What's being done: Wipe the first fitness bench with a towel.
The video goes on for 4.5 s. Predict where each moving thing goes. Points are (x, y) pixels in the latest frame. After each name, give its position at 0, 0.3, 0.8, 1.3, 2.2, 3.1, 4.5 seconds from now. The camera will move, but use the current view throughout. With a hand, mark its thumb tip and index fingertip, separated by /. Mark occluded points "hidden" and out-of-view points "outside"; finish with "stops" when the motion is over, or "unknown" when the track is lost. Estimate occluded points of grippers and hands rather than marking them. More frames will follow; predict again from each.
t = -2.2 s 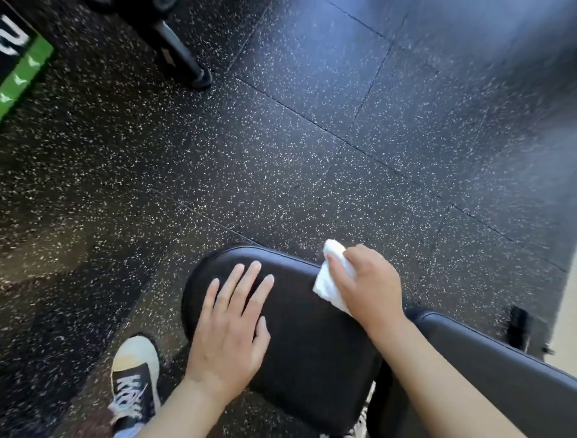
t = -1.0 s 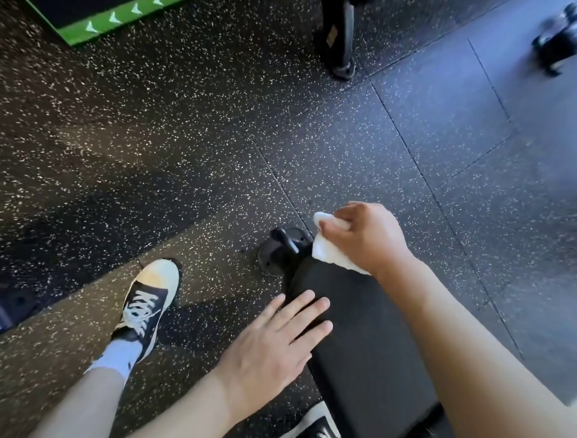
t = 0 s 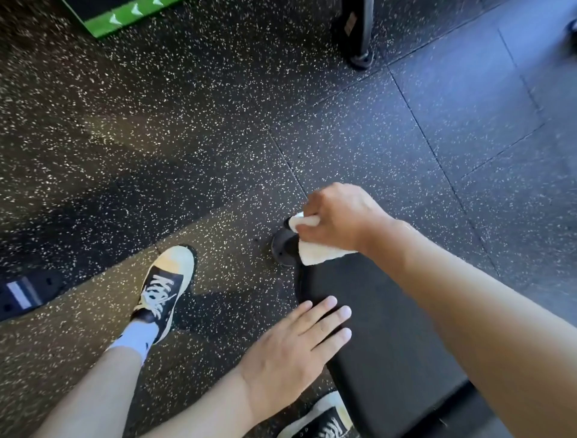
white towel: (314, 244) (378, 240) (416, 282) (431, 329) (401, 424) (449, 376) (357, 431)
left hand: (320, 344)/(344, 326) (324, 353)/(344, 329) (363, 285)/(389, 268) (394, 284)/(413, 252) (401, 377)/(439, 386) (408, 337)/(441, 352) (376, 410)/(399, 431)
right hand: (301, 216)/(324, 219) (378, 208)/(407, 236) (432, 258)/(444, 296) (439, 321)/(446, 329) (405, 426)/outside (456, 383)/(449, 383) outside

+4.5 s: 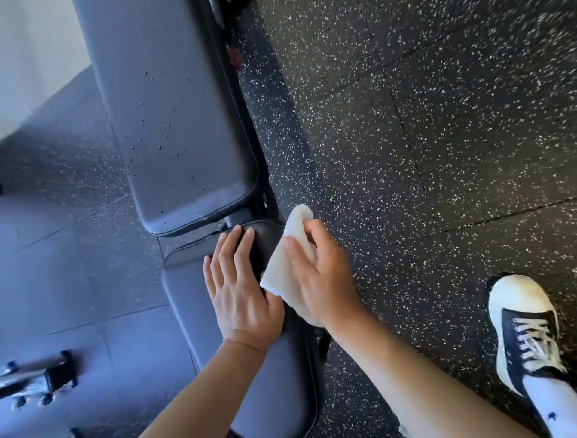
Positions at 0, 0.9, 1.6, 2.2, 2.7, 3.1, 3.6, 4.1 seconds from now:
white towel: (288, 265) (308, 359) (317, 406) (300, 349) (285, 304) (255, 350) (234, 305) (208, 293)
left hand: (265, 270)/(247, 232) (262, 276)/(247, 235) (263, 274)/(248, 234) (261, 274)/(246, 236) (256, 272)/(246, 236) (221, 341)/(210, 308) (225, 354)/(207, 322) (228, 352)/(209, 322)
right hand: (289, 237)/(297, 243) (308, 340)/(311, 342) (320, 386)/(318, 382) (305, 327)/(313, 333) (278, 295)/(291, 289) (255, 347)/(253, 338) (231, 298)/(230, 292) (202, 292)/(200, 279)

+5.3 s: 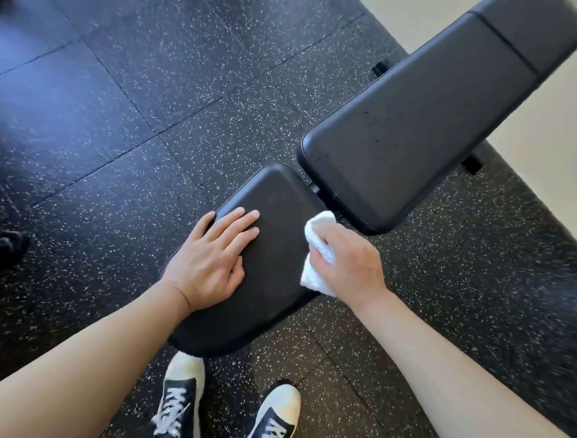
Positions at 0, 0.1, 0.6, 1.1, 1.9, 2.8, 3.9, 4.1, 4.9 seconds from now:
white towel: (317, 252) (312, 245) (270, 222) (260, 195) (348, 151) (308, 158) (357, 205) (315, 150) (333, 158)
left hand: (237, 259)/(251, 231) (237, 259)/(251, 231) (238, 259)/(245, 228) (239, 255)/(249, 229) (294, 179)/(282, 164) stops
right hand: (321, 246)/(323, 239) (316, 237)/(316, 231) (266, 216)/(268, 206) (255, 188)/(262, 184) (338, 141)/(347, 132) (306, 162)/(316, 162) (355, 200)/(366, 204) (315, 144)/(321, 141) (334, 151)/(342, 150)

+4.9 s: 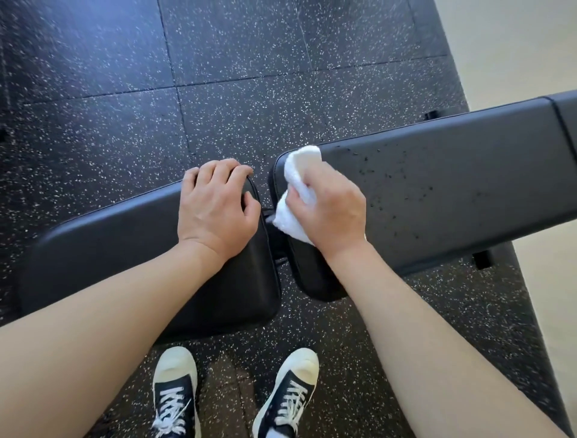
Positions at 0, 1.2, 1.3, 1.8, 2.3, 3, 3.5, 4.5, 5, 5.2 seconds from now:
white towel: (298, 192) (334, 273) (361, 276) (334, 248) (355, 217) (370, 245) (330, 134) (355, 182) (380, 143) (323, 154)
left hand: (245, 193)/(244, 173) (308, 187)/(297, 153) (309, 188)/(295, 151) (308, 188)/(296, 150) (306, 189)/(293, 150) stops
right hand: (302, 186)/(312, 188) (335, 267)/(342, 268) (364, 268)/(371, 271) (337, 243)/(342, 244) (364, 209)/(367, 213) (375, 233)/(381, 240) (334, 131)/(347, 128) (363, 175)/(368, 178) (384, 126)/(393, 133) (324, 149)/(331, 140)

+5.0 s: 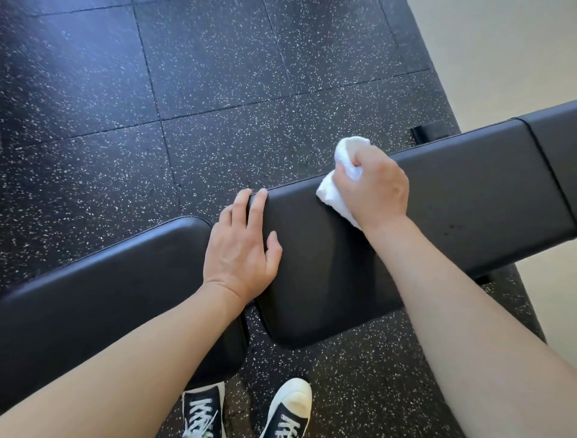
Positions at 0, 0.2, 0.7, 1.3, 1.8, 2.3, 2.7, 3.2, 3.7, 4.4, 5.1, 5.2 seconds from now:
white towel: (343, 181) (283, 197) (317, 193) (297, 219) (350, 259) (360, 269) (362, 210) (373, 283) (373, 256) (381, 259) (358, 190) (359, 169)
left hand: (270, 233)/(256, 195) (270, 234)/(257, 196) (271, 234)/(257, 196) (270, 233)/(256, 195) (269, 232)/(255, 194) (272, 232)/(276, 194) (316, 208)/(322, 180) (316, 208)/(318, 175) stops
right hand: (345, 164)/(355, 170) (283, 193)/(290, 182) (321, 186)/(327, 184) (302, 215)/(305, 207) (365, 253)/(358, 250) (377, 270)/(371, 264) (374, 208)/(375, 210) (385, 272)/(384, 291) (391, 251)/(388, 268) (396, 263)/(390, 265) (368, 184)/(367, 190) (366, 166)/(368, 169)

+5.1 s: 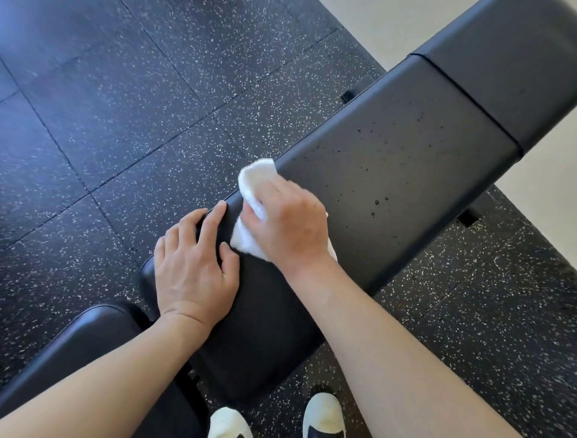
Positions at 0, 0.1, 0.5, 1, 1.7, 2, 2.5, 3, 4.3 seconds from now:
white towel: (255, 209) (251, 184) (300, 251) (267, 181) (273, 266) (249, 167) (286, 263) (251, 198) (316, 248)
left hand: (223, 245)/(216, 207) (222, 246)/(215, 207) (222, 245)/(215, 207) (221, 244)/(214, 207) (221, 247)/(214, 206) (222, 246)/(215, 207) (222, 246)/(214, 208) (221, 246)/(214, 207) (267, 253)/(247, 215)
right hand: (263, 198)/(266, 204) (258, 177)/(260, 179) (314, 240)/(315, 252) (277, 175)/(279, 177) (279, 253)/(287, 263) (255, 162)/(261, 160) (291, 248)/(302, 260) (250, 188)/(261, 190) (315, 234)/(324, 241)

